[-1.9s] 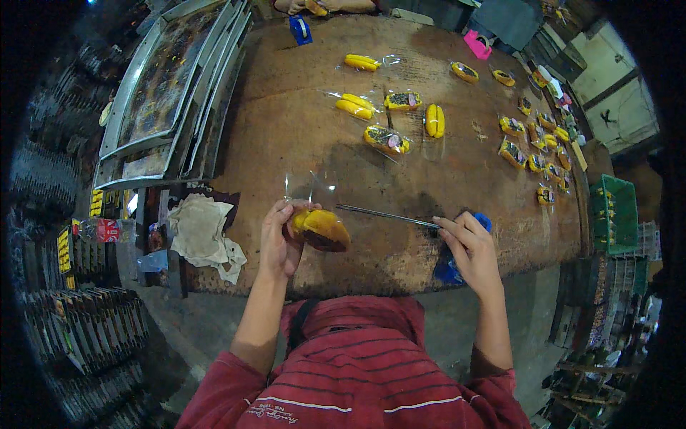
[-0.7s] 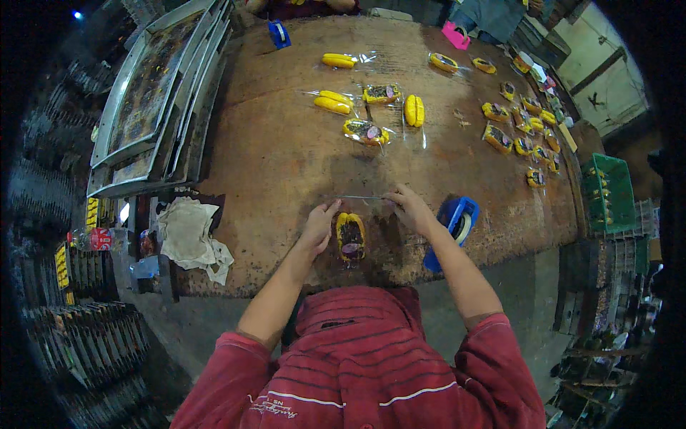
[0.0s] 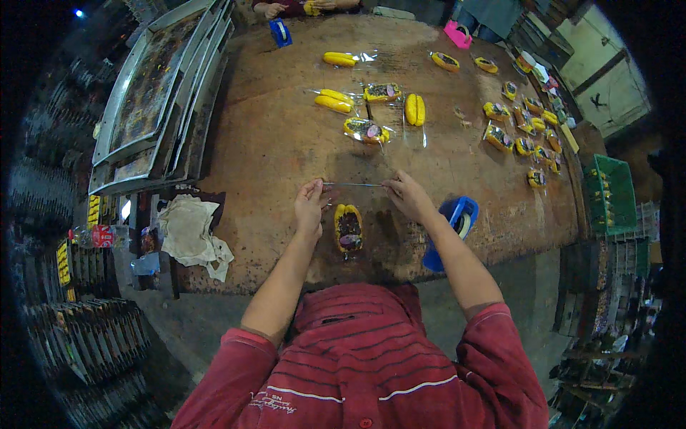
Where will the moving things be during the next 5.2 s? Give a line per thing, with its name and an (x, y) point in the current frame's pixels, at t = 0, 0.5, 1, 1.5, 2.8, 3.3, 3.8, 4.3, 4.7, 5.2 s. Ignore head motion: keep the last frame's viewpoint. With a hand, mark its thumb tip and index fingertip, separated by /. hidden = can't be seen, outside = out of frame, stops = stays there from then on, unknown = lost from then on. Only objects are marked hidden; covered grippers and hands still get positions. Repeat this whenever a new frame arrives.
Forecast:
yellow bun with chocolate topping in clear bag: (348, 228) (348, 229) (353, 194) (387, 223) (435, 318) (455, 354) (447, 345) (388, 319) (363, 324) (371, 315)
thin two-pronged metal rod: (355, 184) (355, 180) (362, 194) (393, 168) (442, 311) (469, 320) (446, 322) (414, 309) (390, 303) (399, 292)
left hand: (319, 182)/(322, 182) (319, 182)/(322, 183) (315, 183)/(312, 205) (347, 155)/(342, 179) (369, 290)/(355, 323) (475, 354)/(464, 321) (420, 340)/(410, 339) (360, 323)/(352, 335) (331, 312)/(324, 324) (340, 299)/(336, 313)
right hand: (389, 191)/(386, 185) (388, 187)/(385, 182) (404, 205)/(408, 200) (427, 169)/(430, 174) (504, 317)/(506, 311) (502, 320)/(510, 310) (476, 310)/(481, 311) (459, 266)/(454, 257) (460, 252)/(453, 253) (462, 275)/(458, 274)

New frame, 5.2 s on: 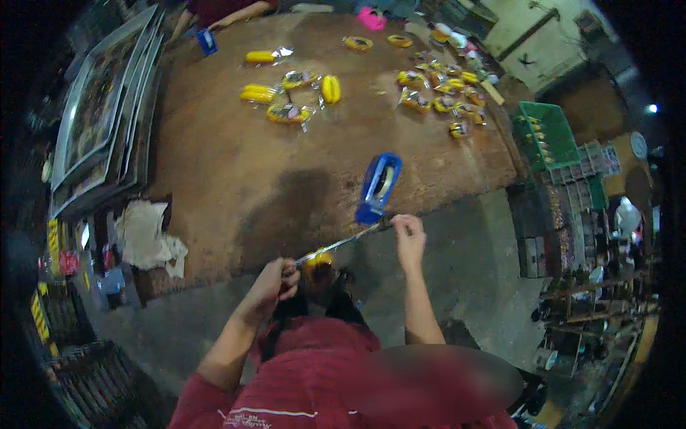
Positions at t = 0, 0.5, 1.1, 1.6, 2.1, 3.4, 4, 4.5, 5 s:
yellow bun with chocolate topping in clear bag: (318, 270) (354, 270) (331, 270) (311, 274) (305, 275) (336, 281) (323, 284) (304, 276) (278, 270)
thin two-pronged metal rod: (339, 243) (380, 248) (352, 252) (324, 248) (320, 250) (357, 262) (333, 279) (328, 264) (327, 262)
left hand: (287, 262)/(285, 275) (330, 259)/(326, 274) (304, 257)/(301, 269) (279, 269)/(277, 283) (273, 267)/(274, 278) (318, 271)/(317, 285) (303, 269)/(295, 250) (319, 292)/(307, 259) (282, 273)/(273, 257)
right hand: (397, 220)/(394, 221) (365, 267)/(360, 251) (339, 271)/(339, 252) (380, 202)/(372, 204) (372, 221)/(373, 225) (334, 297)/(336, 263) (381, 289)/(380, 289) (378, 269)/(375, 277) (377, 264)/(381, 281)

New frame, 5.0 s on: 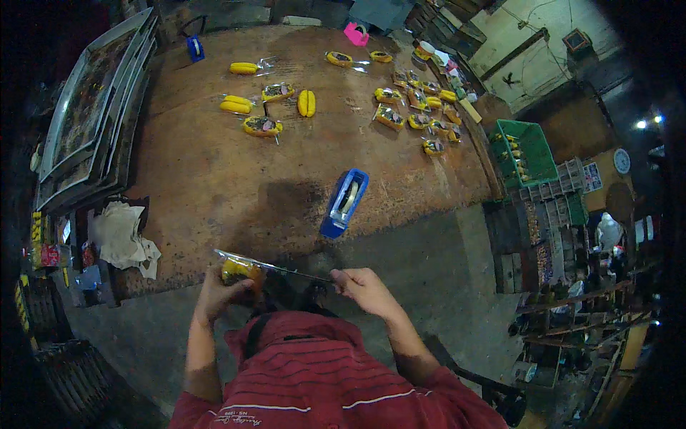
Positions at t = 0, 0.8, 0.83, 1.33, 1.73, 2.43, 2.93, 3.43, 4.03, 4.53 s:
yellow bun with chocolate topping in clear bag: (263, 127) (263, 127) (263, 127) (249, 176) (269, 246) (239, 237) (212, 235) (208, 241) (234, 236) (233, 233)
thin two-pronged metal rod: (288, 271) (318, 130) (308, 130) (269, 148) (272, 155) (278, 169) (259, 202) (262, 207) (264, 198) (259, 204)
left hand: (245, 280)/(238, 265) (217, 254)/(228, 250) (217, 260)/(228, 258) (227, 249)/(231, 245) (265, 221)/(275, 214) (209, 214)/(229, 213) (180, 215)/(199, 199) (175, 221)/(192, 204) (223, 214)/(232, 209) (234, 211)/(237, 210)
right hand: (337, 275)/(341, 292) (297, 148)/(304, 151) (285, 144)/(295, 146) (256, 191)/(274, 184) (299, 221)/(301, 226) (280, 200)/(278, 207) (315, 210)/(311, 201) (313, 213)/(312, 206) (301, 200)/(302, 196) (293, 203)/(293, 197)

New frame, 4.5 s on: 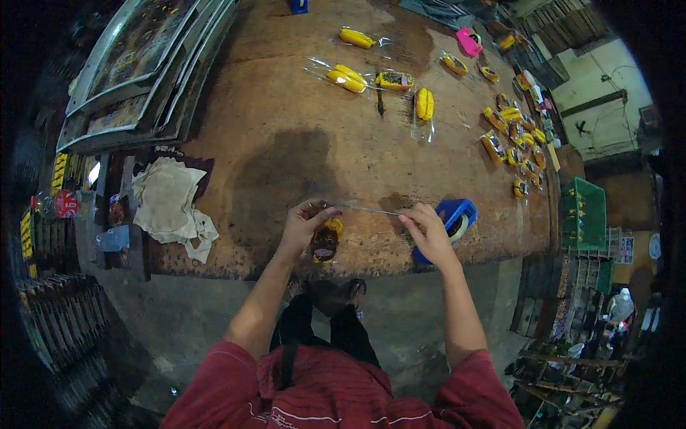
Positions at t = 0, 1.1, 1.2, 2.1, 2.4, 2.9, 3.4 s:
yellow bun with chocolate topping in clear bag: (327, 238) (332, 240) (332, 241) (383, 354) (568, 200) (495, 271) (443, 300)
thin two-pronged metal rod: (362, 209) (349, 196) (350, 196) (383, 304) (490, 260) (463, 267) (433, 278)
left hand: (331, 209)/(332, 208) (309, 189)/(314, 186) (309, 190)/(314, 188) (338, 295)/(325, 316) (435, 233)/(400, 272) (422, 246)/(401, 271) (384, 250)/(374, 274)
right hand: (405, 221)/(404, 213) (390, 209)/(387, 202) (391, 208)/(387, 202) (429, 310)/(428, 306) (530, 278)/(524, 272) (502, 287)/(501, 282) (473, 301)/(476, 296)

